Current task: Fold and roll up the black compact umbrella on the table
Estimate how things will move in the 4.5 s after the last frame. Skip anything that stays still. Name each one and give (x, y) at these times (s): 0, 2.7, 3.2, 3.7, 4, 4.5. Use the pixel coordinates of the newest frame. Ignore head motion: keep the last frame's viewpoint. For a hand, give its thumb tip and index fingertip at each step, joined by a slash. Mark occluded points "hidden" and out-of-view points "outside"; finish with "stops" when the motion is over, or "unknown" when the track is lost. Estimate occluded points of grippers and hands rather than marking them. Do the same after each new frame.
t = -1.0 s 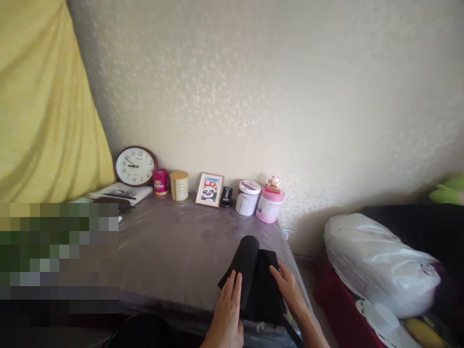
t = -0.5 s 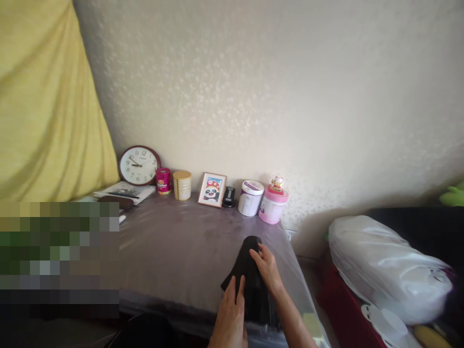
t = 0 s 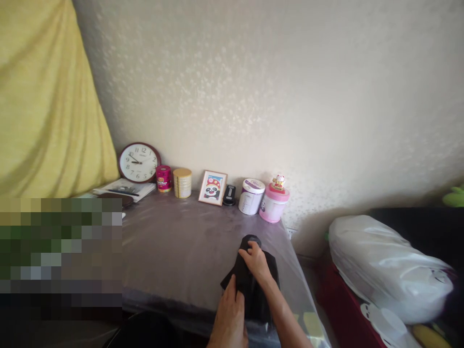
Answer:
black compact umbrella: (251, 280) (255, 267) (257, 276) (259, 277) (257, 277) (251, 277)
left hand: (235, 332)/(242, 293) (241, 301)/(241, 266) (239, 317)/(234, 272) (241, 319)/(236, 271) (242, 323)/(238, 273) (237, 322)/(236, 280)
right hand: (242, 250)/(246, 242) (264, 286)/(257, 279) (282, 268)/(275, 266) unknown

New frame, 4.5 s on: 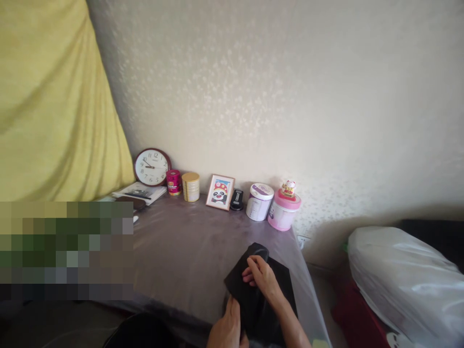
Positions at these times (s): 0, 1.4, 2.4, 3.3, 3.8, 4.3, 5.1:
left hand: (238, 341)/(239, 293) (238, 334)/(242, 288) (235, 343)/(241, 291) (235, 340)/(236, 292) (241, 331)/(243, 294) (239, 337)/(244, 295) (239, 337)/(242, 289)
right hand: (248, 259)/(246, 260) (275, 247)/(271, 245) (263, 269)/(261, 264) (244, 264)/(241, 269) (241, 270)/(236, 278) (246, 260)/(241, 266) (283, 281)/(282, 279)

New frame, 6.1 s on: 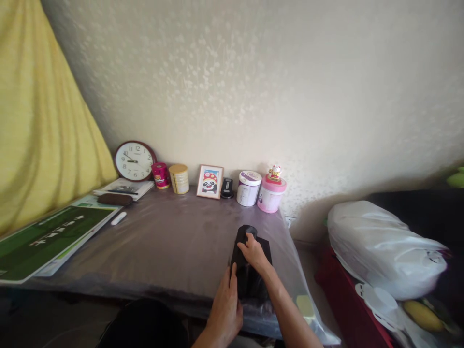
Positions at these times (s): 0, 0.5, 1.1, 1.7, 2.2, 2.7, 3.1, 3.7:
right hand: (241, 244)/(244, 235) (234, 247)/(233, 242) (239, 248)/(232, 247) (268, 232)/(264, 230) (264, 244)/(266, 240) (252, 243)/(254, 234) (250, 242)/(252, 233) (255, 242)/(255, 238)

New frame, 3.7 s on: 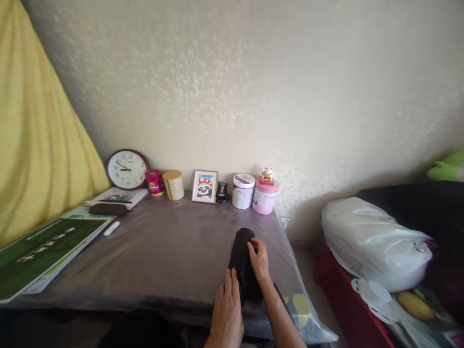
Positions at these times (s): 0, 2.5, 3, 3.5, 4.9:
left hand: (228, 311)/(235, 273) (243, 317)/(233, 283) (244, 317)/(234, 281) (239, 292)/(235, 274) unknown
right hand: (250, 243)/(251, 240) (240, 245)/(240, 244) (242, 246)/(241, 247) (238, 247)/(244, 247) (239, 250)/(244, 247)

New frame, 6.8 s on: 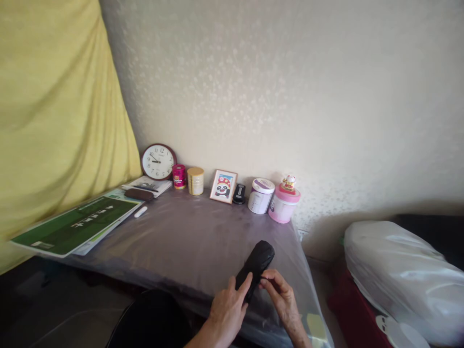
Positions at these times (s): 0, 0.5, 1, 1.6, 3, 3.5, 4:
black compact umbrella: (251, 274) (250, 275) (248, 277) (253, 276) (259, 269) (252, 254) (240, 256)
left hand: (239, 304)/(250, 274) (238, 307)/(246, 277) (230, 324)/(237, 278) (224, 321)/(239, 278) (231, 290)/(233, 252) (228, 289)/(223, 282) (229, 291)/(228, 279)
right hand: (262, 279)/(262, 278) (249, 265)/(246, 266) (256, 261)/(250, 256) (282, 279)/(277, 273) (290, 285)/(283, 279) unknown

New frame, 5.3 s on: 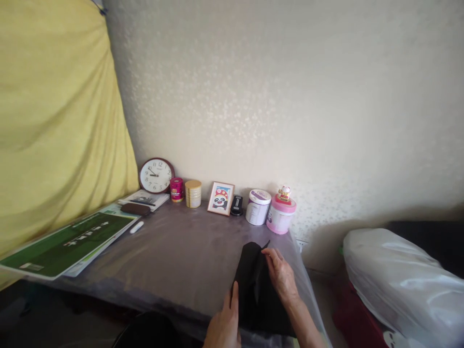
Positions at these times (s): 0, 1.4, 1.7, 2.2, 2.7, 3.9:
left hand: (227, 336)/(236, 283) (238, 312)/(249, 290) (235, 316)/(246, 289) (236, 329)/(243, 289) (236, 343)/(243, 289) (236, 340)/(240, 295)
right hand: (267, 255)/(261, 253) (243, 259)/(238, 263) (250, 246)/(246, 248) (255, 258)/(251, 254) (289, 284)/(288, 283) (244, 270)/(244, 260)

